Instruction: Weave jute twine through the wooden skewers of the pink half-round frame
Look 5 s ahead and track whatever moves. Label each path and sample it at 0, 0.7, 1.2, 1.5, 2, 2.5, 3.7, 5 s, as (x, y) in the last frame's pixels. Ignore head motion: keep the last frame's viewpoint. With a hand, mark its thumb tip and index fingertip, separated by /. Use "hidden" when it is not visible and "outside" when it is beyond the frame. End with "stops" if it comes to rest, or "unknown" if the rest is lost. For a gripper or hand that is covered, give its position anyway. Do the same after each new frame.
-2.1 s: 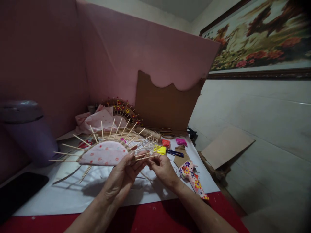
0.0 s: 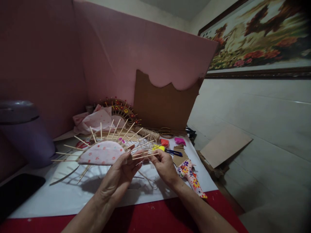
floral hot glue gun: (190, 175) (190, 175) (190, 175) (190, 175) (190, 175) (190, 175) (203, 159) hidden
jute twine strand: (149, 166) (154, 166) (154, 167) (153, 167) (154, 167) (154, 165) (155, 172) (151, 176)
left hand: (133, 152)/(134, 144) (138, 155)/(138, 147) (136, 154)/(137, 146) (135, 154)/(137, 146) (135, 153)/(136, 145) (134, 153)/(135, 146) (134, 153)/(136, 145) (137, 154)/(145, 151)
right hand: (149, 154)/(149, 159) (152, 151)/(154, 157) (154, 149)/(155, 155) (154, 149)/(156, 155) (158, 147)/(158, 153) (163, 147)/(163, 153) (197, 167)/(199, 158) unknown

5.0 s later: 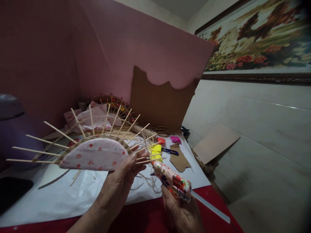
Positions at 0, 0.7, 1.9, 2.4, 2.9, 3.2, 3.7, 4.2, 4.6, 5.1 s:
floral hot glue gun: hidden (173, 180) (173, 180) (176, 180) (200, 174) (247, 139) (187, 168) (195, 173) stops
jute twine strand: (151, 175) (151, 176) (151, 176) (153, 175) (155, 172) (155, 171) (156, 170) (154, 171) (149, 166) (150, 166)
left hand: (136, 154)/(144, 151) (136, 154)/(143, 149) (137, 155)/(142, 148) (136, 154)/(142, 150) (136, 154)/(141, 148) (135, 154)/(138, 146) (131, 151)/(131, 143) (133, 152)/(134, 143) (132, 152)/(135, 144) (133, 153)/(137, 145)

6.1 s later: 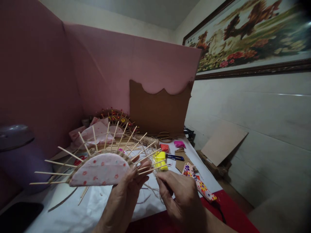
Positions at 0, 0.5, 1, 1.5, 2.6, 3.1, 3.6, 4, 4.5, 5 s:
jute twine strand: (154, 173) (155, 174) (156, 176) (158, 179) (157, 180) (157, 179) (159, 180) (161, 183) stops
left hand: (135, 166)/(145, 161) (136, 165)/(144, 159) (137, 165)/(145, 161) (137, 166)/(145, 160) (137, 166)/(142, 156) (137, 165)/(142, 159) (140, 167)/(147, 161) (144, 170)/(147, 162) stops
right hand: (161, 182)/(156, 182) (162, 185)/(155, 184) (162, 177)/(155, 178) (161, 163)/(157, 166) (159, 164)/(155, 166) (156, 162)/(154, 165) (160, 165)/(156, 168) (161, 167)/(159, 170) stops

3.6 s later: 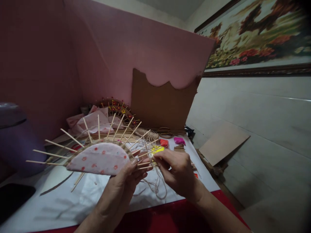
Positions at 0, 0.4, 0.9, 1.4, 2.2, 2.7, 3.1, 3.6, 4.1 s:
jute twine strand: (156, 174) (158, 178) (159, 178) stops
left hand: (137, 159)/(144, 153) (141, 162)/(145, 155) (141, 162)/(140, 151) stops

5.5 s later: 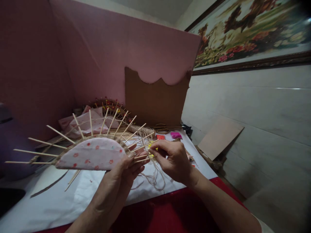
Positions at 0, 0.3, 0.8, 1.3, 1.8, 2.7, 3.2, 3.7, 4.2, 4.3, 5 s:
right hand: (153, 150)/(150, 152) (153, 150)/(150, 152) (153, 150)/(150, 152) (153, 151)/(150, 153) (153, 151)/(150, 153) (152, 151)/(150, 153) (153, 151)/(150, 152) (153, 151)/(150, 153) (153, 151)/(150, 153) (153, 151)/(150, 152) (155, 148)/(153, 147)

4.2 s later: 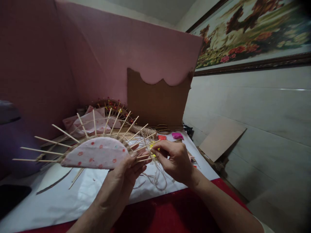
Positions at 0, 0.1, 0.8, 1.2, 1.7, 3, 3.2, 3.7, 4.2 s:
pink half-round frame with wooden skewers: (96, 150) (96, 150) (94, 150) (91, 151) (94, 150) (103, 149) stops
jute twine strand: (156, 169) (156, 169) (156, 168) (155, 165) (155, 164) (155, 161) (155, 161) (153, 159) (153, 158)
left hand: (137, 153)/(142, 147) (137, 153)/(143, 148) (135, 152)/(137, 144) (132, 151)/(136, 145) (134, 150)/(136, 143) (138, 154)/(143, 148) stops
right hand: (155, 150)/(153, 152) (155, 151)/(153, 152) (157, 148)/(155, 147) (158, 145)/(159, 144) (155, 146)/(158, 147) (157, 137)/(158, 139) (161, 134)/(161, 136) (159, 131)/(159, 134) (157, 131)/(158, 134)

